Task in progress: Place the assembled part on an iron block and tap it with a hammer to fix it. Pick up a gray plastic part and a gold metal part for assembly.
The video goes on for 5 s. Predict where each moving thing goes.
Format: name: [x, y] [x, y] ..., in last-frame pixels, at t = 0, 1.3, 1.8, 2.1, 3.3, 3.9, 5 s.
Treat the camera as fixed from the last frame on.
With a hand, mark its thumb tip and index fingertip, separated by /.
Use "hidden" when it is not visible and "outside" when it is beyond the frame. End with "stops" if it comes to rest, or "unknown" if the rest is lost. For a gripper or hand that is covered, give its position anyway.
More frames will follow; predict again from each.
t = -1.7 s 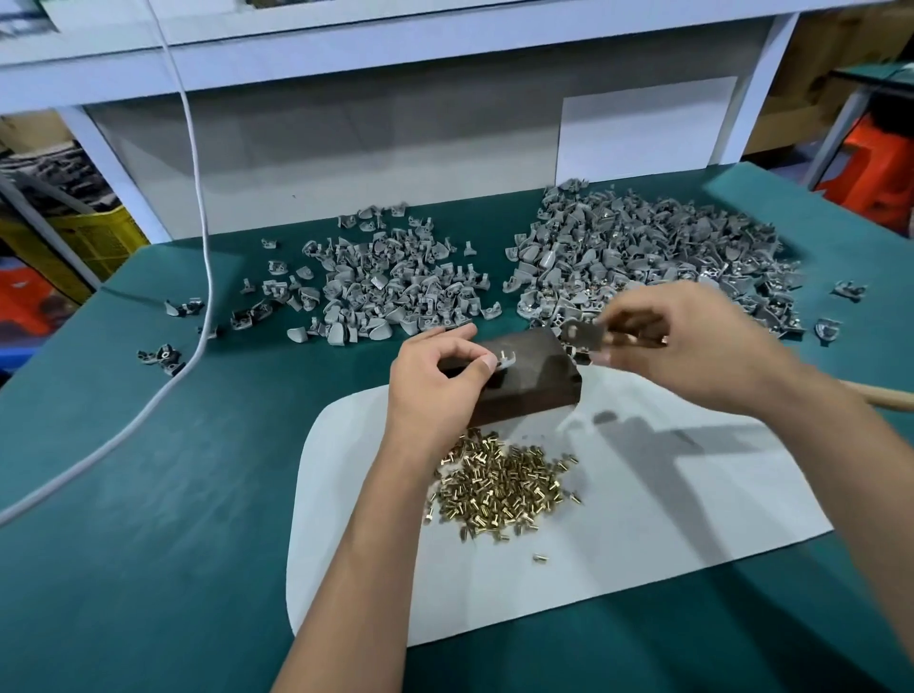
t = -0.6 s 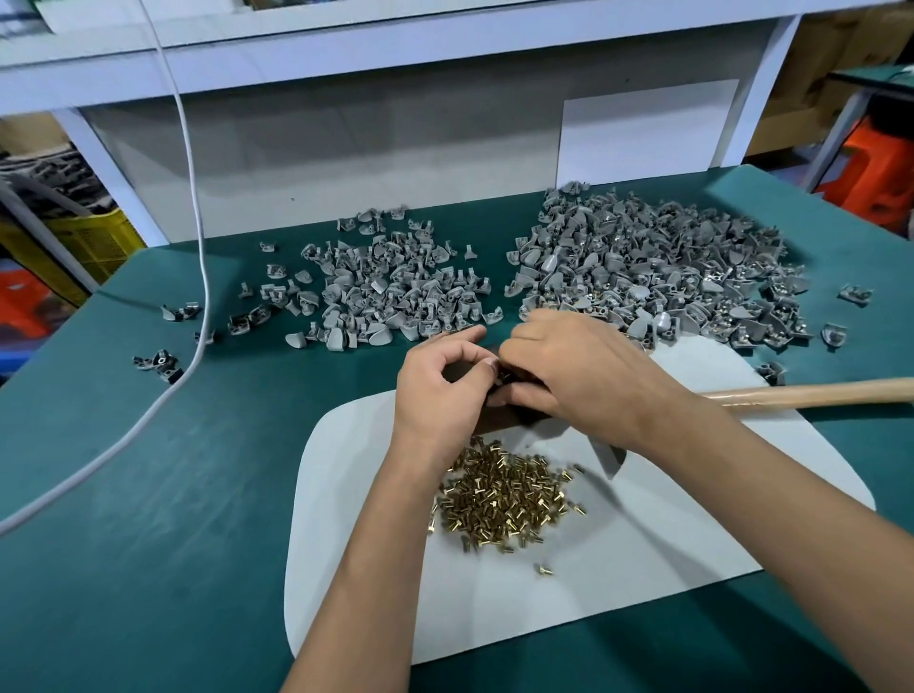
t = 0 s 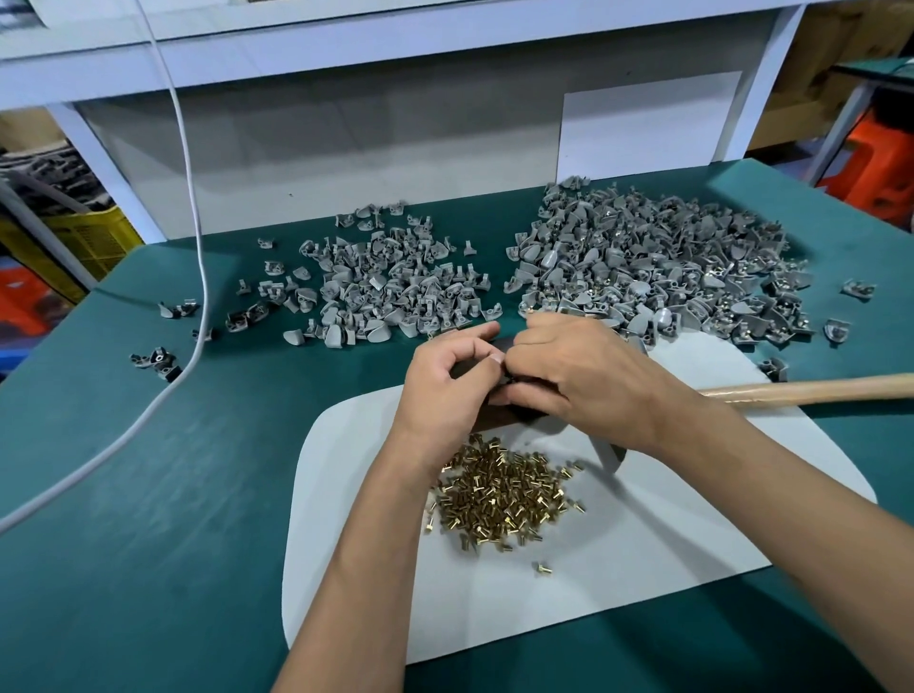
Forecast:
wooden-handled hammer: [750, 394] [716, 376] [715, 381] [724, 381] [780, 384] [738, 401] [738, 401]
gray plastic part with rivet: [504, 369] [491, 365] [490, 366] [505, 371] [508, 369] [592, 326] hidden
left hand: [498, 361]/[513, 373] [484, 359]/[489, 347] [482, 359]/[487, 350] [498, 364]/[499, 358] [490, 364]/[495, 368] [413, 321]/[422, 330] [350, 332]/[346, 324]
right hand: [487, 391]/[517, 401] [533, 327]/[544, 341] [530, 331]/[541, 345] [554, 322]/[570, 341] [625, 401]/[632, 391] [579, 327]/[587, 318] [406, 426]/[405, 423]

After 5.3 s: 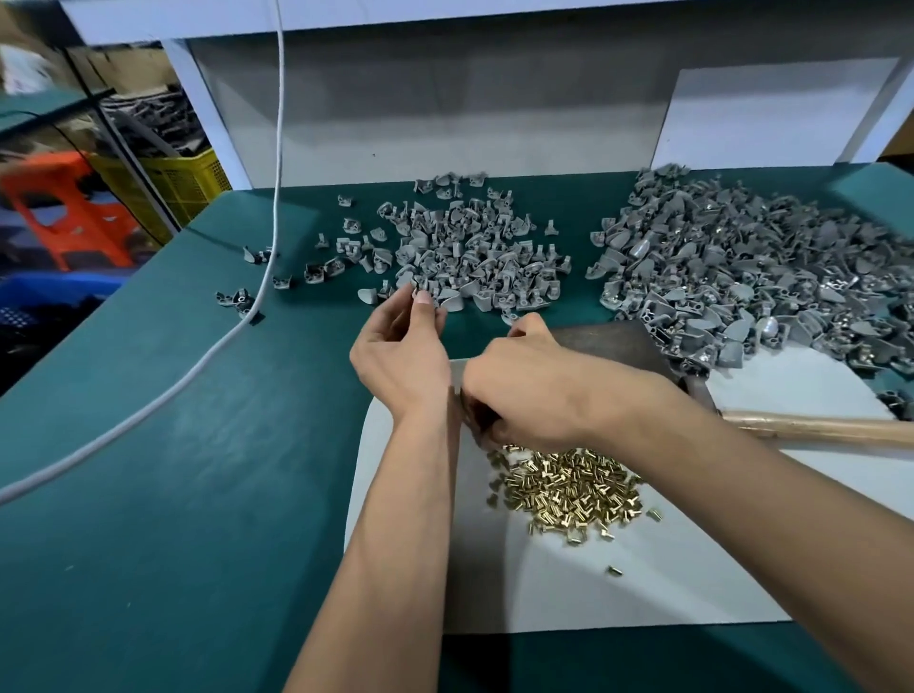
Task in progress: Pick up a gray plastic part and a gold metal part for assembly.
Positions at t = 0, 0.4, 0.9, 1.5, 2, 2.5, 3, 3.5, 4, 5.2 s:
gray plastic part: [421, 291] [439, 297] [528, 294] [536, 301] [546, 302] [572, 308] [606, 332] [611, 338] [620, 340] [610, 334]
small gold rivet: hidden hidden hidden [576, 419] [603, 360] [624, 335] [619, 330] [616, 336] hidden hidden
left hand: [421, 300]/[416, 293] [439, 304]/[431, 293] [526, 305]/[532, 279] [532, 312]/[533, 293] [539, 314]/[543, 293] [568, 317]/[570, 293] [596, 343]/[603, 326] [600, 351]/[607, 333] [604, 358]/[619, 338] [617, 346]/[617, 322]
right hand: [495, 415]/[501, 420] [501, 415]/[513, 428] [576, 370]/[562, 360] [582, 421]/[581, 406] [613, 360]/[582, 358] [632, 340]/[613, 332] [626, 337]/[631, 314] [624, 342]/[645, 322] [635, 346]/[651, 324] [632, 331]/[627, 328]

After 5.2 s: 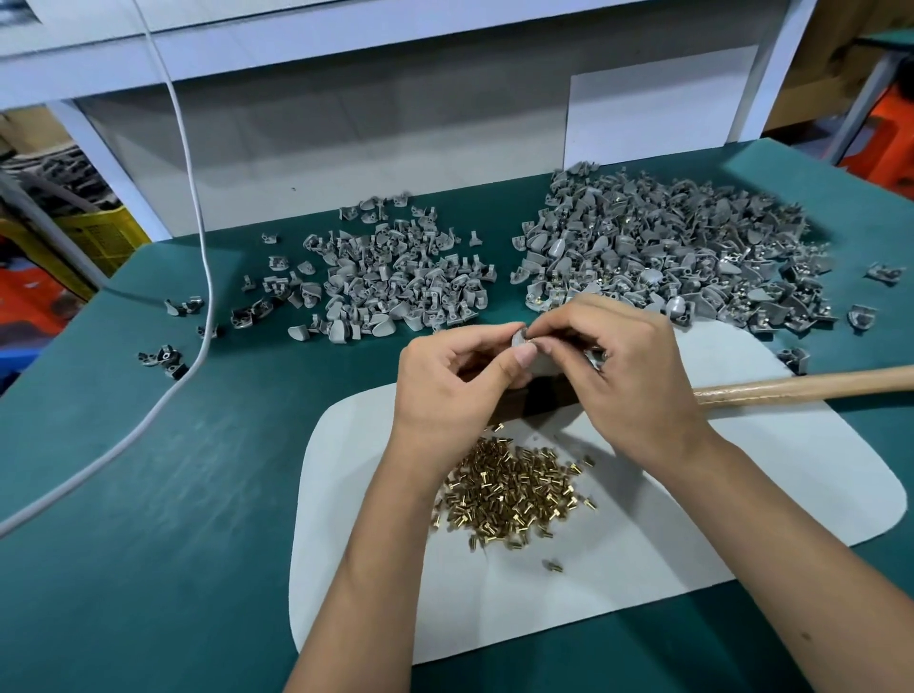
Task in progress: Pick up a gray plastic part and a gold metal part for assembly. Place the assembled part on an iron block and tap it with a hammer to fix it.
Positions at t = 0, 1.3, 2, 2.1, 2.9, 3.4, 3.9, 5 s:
wooden-handled hammer: [757, 391] [757, 391] [757, 391] [801, 395] [785, 369] [772, 389] [796, 353] [796, 374]
gray plastic part: [521, 340] [525, 349] [523, 353] [525, 361] stops
left hand: [528, 351]/[527, 327] [532, 374]/[531, 339] [532, 367]/[533, 345] [526, 365]/[522, 349] [515, 370]/[515, 364] [513, 373]/[513, 365] [514, 372]/[516, 367] [511, 360]/[519, 364]
right hand: [541, 334]/[536, 332] [548, 350]/[543, 348] [563, 337]/[559, 346] [618, 361]/[623, 362] [569, 297]/[585, 320] [548, 311]/[560, 322] [557, 280]/[569, 287] [610, 350]/[622, 347]

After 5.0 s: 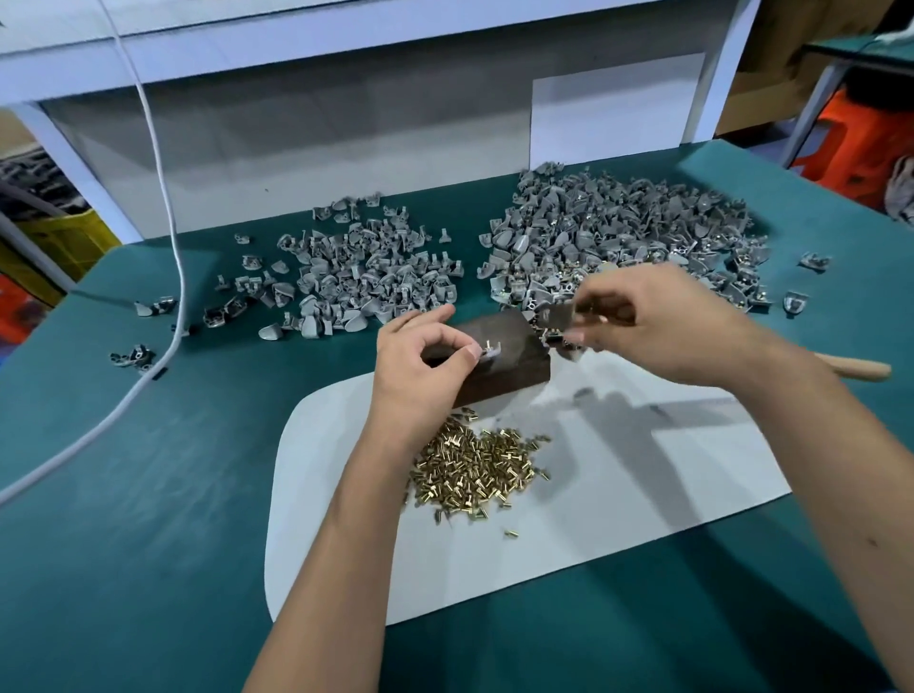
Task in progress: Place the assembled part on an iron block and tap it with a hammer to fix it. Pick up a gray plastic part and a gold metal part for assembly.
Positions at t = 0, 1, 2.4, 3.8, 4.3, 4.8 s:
wooden-handled hammer: [714, 347] [693, 382] stops
gray plastic part: hidden hidden [346, 319] [337, 313] [447, 318] [468, 330]
left hand: [474, 347]/[480, 351] [464, 328]/[471, 330] [346, 326]/[355, 325] [348, 322]/[335, 311] [461, 341]/[444, 302] [478, 355]/[464, 318]
right hand: [562, 335]/[572, 331] [561, 293]/[576, 253] [401, 324]/[401, 315] [378, 413]/[379, 420] [490, 325]/[480, 314] [482, 330]/[485, 298]

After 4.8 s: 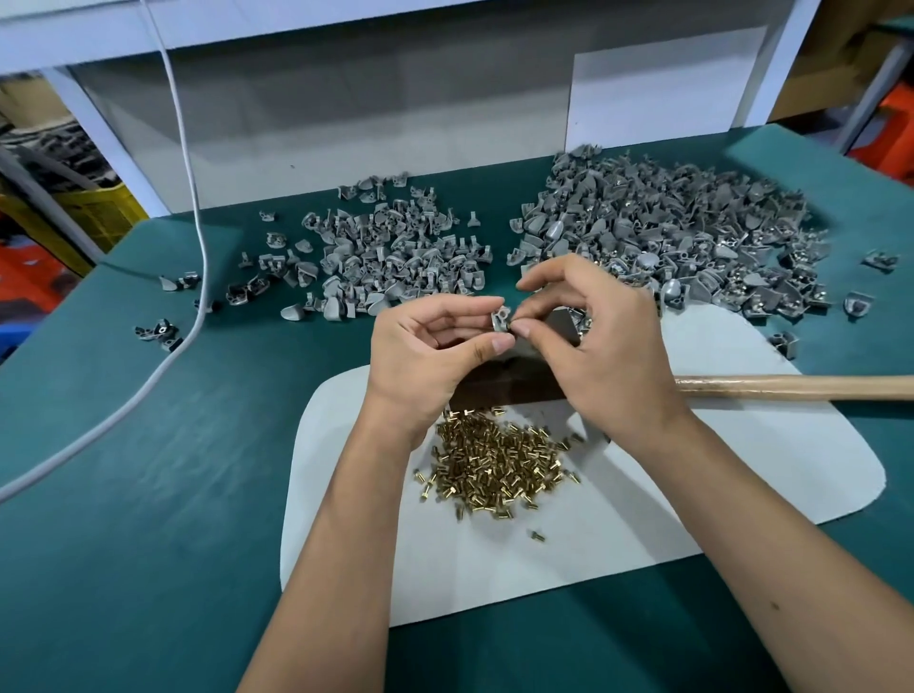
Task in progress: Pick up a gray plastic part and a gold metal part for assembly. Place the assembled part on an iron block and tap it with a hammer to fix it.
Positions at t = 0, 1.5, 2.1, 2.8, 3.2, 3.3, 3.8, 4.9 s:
wooden-handled hammer: [754, 387] [754, 387] [754, 387] [769, 387] [797, 313] [769, 326] [754, 338] [731, 377]
gray plastic part: [501, 319] [515, 311] [522, 318] [513, 345] [513, 344] [513, 344] [515, 342] [505, 346]
small gold rivet: [510, 323] hidden hidden [515, 342] [513, 340] [513, 340] [515, 339] hidden
left hand: [510, 346]/[496, 306] [520, 336]/[510, 304] [528, 340]/[520, 314] [504, 340]/[507, 334] [501, 349]/[500, 344] stops
right hand: [516, 320]/[521, 286] [531, 310]/[532, 309] [542, 318]/[540, 316] [629, 406]/[630, 381] [649, 264]/[646, 288] [598, 266]/[610, 301] [559, 268]/[567, 286] [531, 299]/[546, 306]

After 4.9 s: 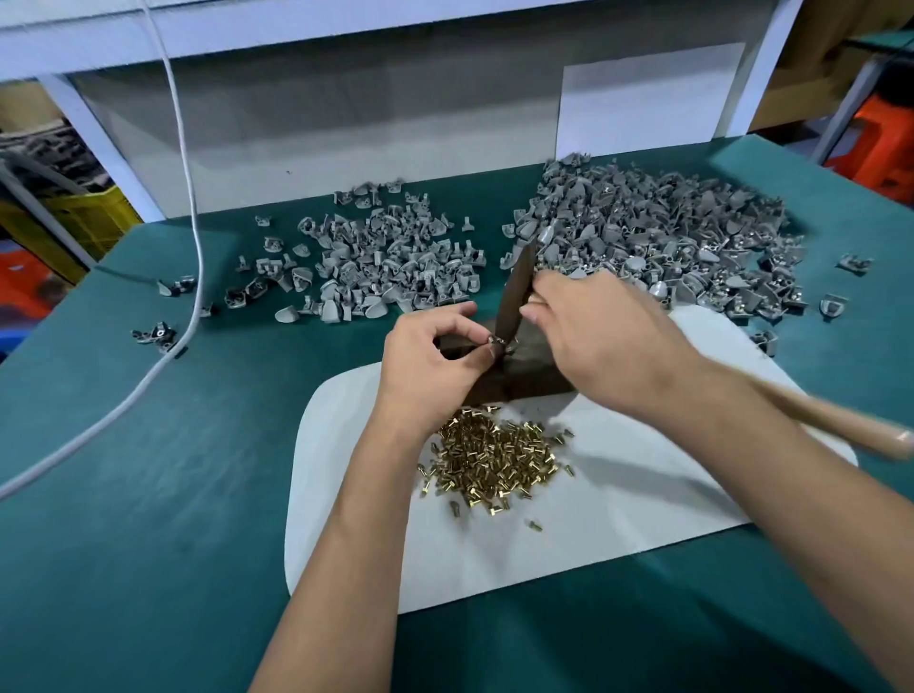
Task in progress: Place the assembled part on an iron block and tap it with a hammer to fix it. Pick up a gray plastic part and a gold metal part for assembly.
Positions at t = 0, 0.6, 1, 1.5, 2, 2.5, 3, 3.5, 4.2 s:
wooden-handled hammer: [714, 372] [715, 360] [721, 335] [778, 321] [716, 352] stops
gray plastic part: hidden hidden hidden hidden hidden [369, 302] [373, 309] [398, 304] [396, 293]
left hand: [494, 349]/[495, 344] [495, 350]/[497, 346] [497, 348]/[496, 345] [491, 342]/[496, 344] [499, 336]/[496, 346] [375, 307]/[397, 321] [374, 306]/[394, 317] [397, 312]/[396, 303] [396, 308]/[388, 295]
right hand: [526, 300]/[540, 307] [525, 295]/[539, 302] [525, 293]/[530, 294] [630, 401]/[623, 383] [496, 355]/[486, 334] [521, 280]/[526, 273] [435, 316]/[422, 290] [417, 324]/[390, 274] [421, 407]/[425, 408]

